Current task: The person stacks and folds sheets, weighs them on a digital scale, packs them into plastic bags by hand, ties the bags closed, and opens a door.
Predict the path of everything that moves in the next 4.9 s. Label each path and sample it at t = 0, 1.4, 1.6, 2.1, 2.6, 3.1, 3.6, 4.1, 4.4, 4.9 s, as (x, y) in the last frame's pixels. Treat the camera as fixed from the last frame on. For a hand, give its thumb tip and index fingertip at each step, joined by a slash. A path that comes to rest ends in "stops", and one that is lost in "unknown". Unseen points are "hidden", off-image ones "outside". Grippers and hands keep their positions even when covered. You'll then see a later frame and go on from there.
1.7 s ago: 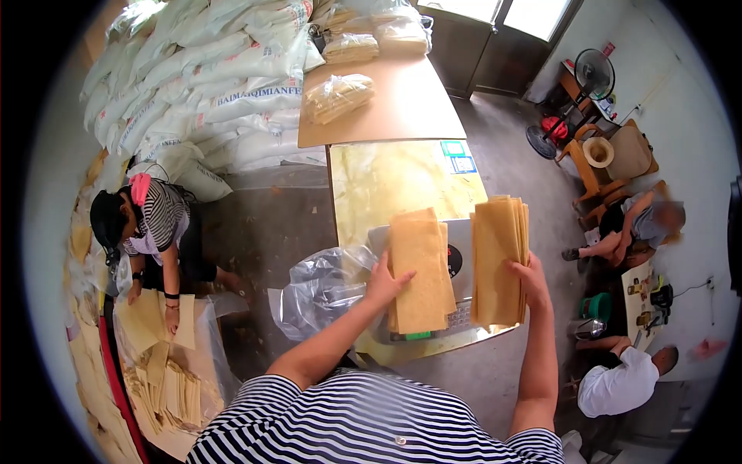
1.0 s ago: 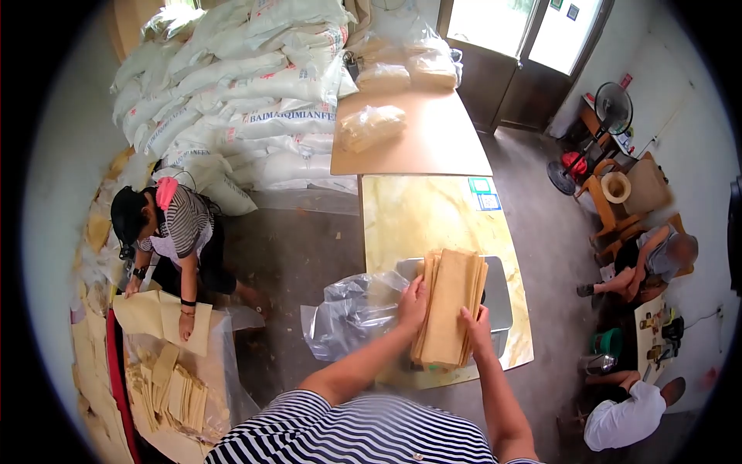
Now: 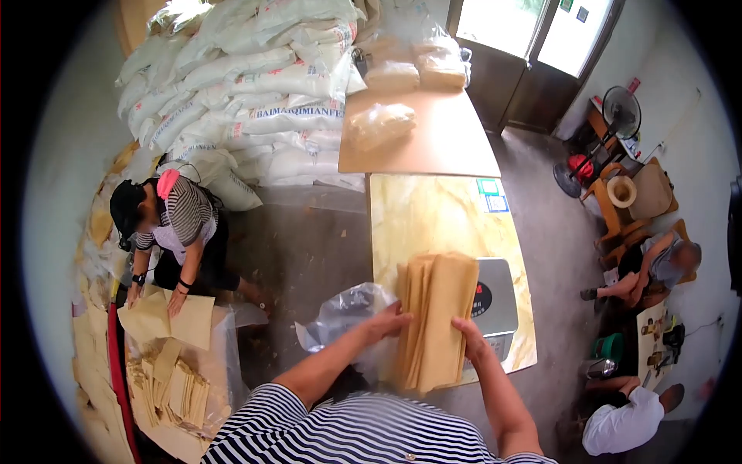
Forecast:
stack of folded yellow sheets: (435, 321) (445, 335) (441, 332) (436, 339) (375, 327) (362, 321) (397, 269) (454, 247) (474, 263) (467, 294)
clear plastic bag: (345, 321) (361, 314) (362, 311) (360, 308) (323, 246) (338, 264) (392, 227) (453, 238) (461, 265) (470, 302)
left hand: (415, 315)/(419, 303) (406, 302)/(400, 298) (396, 291)/(381, 282) (372, 278)/(370, 279) (344, 253)/(348, 244) (315, 291)/(324, 282) (340, 332)/(336, 307) (388, 358)/(398, 349) (379, 331)/(398, 328) (444, 359)/(472, 322)
right hand: (455, 319)/(441, 310) (473, 340)/(456, 327) (468, 337)/(451, 324) (463, 341)/(447, 330) (395, 323)/(377, 314) (374, 317)/(358, 313) (428, 286)/(405, 274) (476, 267)/(455, 246) (506, 276)/(494, 255) (485, 301)/(480, 296)

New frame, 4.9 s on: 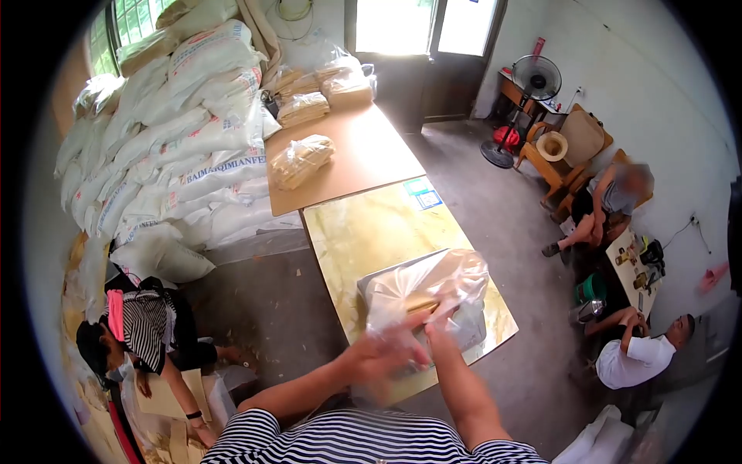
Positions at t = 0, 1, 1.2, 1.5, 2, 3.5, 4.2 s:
stack of folded yellow sheets: (427, 292) (438, 300) (445, 306) (442, 328) (442, 316) (415, 310) (415, 311)
clear plastic bag: (423, 299) (445, 298) (448, 306) (445, 328) (444, 306) (419, 308) (415, 306)
left hand: (408, 358)/(423, 317) (363, 332)/(363, 324) (380, 302)/(378, 298) (476, 291)/(476, 280) (412, 255)/(422, 264) (443, 306)/(447, 308) (388, 316)/(393, 306)
right hand: (445, 292)/(440, 290) (572, 285)/(576, 279) (562, 251)/(565, 242) (452, 300)/(443, 291) (475, 232)/(458, 231) (448, 290)/(441, 293) (454, 300)/(455, 300)

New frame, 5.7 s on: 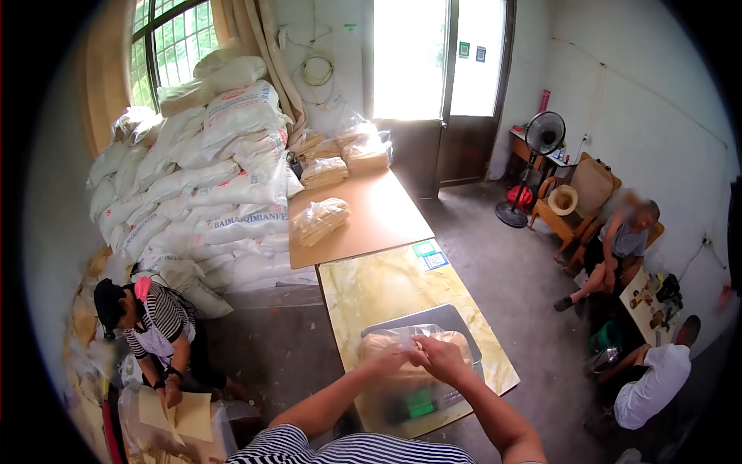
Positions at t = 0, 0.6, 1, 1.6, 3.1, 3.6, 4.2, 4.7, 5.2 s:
stack of folded yellow sheets: (414, 353) (417, 356) (417, 356) (406, 353) (343, 250) stops
clear plastic bag: (414, 350) (417, 354) (418, 352) (406, 351) (343, 250) stops
left hand: (416, 352)/(418, 358) (422, 361)/(423, 357) (410, 356)/(414, 352) (405, 334)/(407, 327) (455, 335)/(454, 325) (506, 350)/(504, 342) (523, 312)/(518, 309) (502, 259)/(497, 259) (485, 167)/(483, 164)
right hand: (413, 351)/(415, 341) (432, 351)/(432, 344) (429, 353)/(428, 351) (443, 334)/(441, 329) (540, 432)/(539, 429) (562, 372)/(559, 370) (573, 307)/(569, 305) (543, 260)/(539, 262) (526, 214)/(525, 216)

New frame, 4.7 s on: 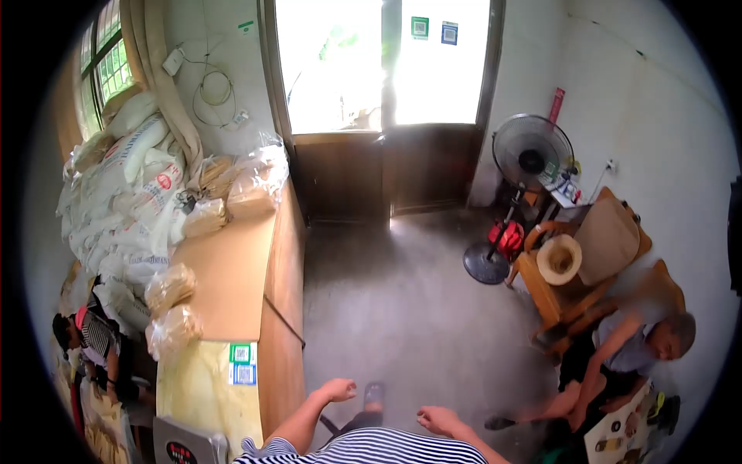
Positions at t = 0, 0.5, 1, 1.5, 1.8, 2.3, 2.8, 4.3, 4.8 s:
brown door with glass pane and knob: (336, 110) (336, 110) (336, 110) (346, 102) (343, 100) (354, 97) (362, 97) hidden hidden
left hand: (354, 396)/(354, 388) (397, 221)/(397, 214) (389, 150)/(382, 145) (388, 141)/(380, 144) (386, 139)/(381, 143) (386, 135)/(381, 139) (399, 161)/(393, 162) unknown
right hand: (419, 422)/(419, 417) (448, 316)/(450, 315) (444, 219)/(447, 219) (423, 190)/(426, 192) (422, 186)/(426, 189) (417, 193)/(421, 197) (408, 238)/(410, 243) outside unknown

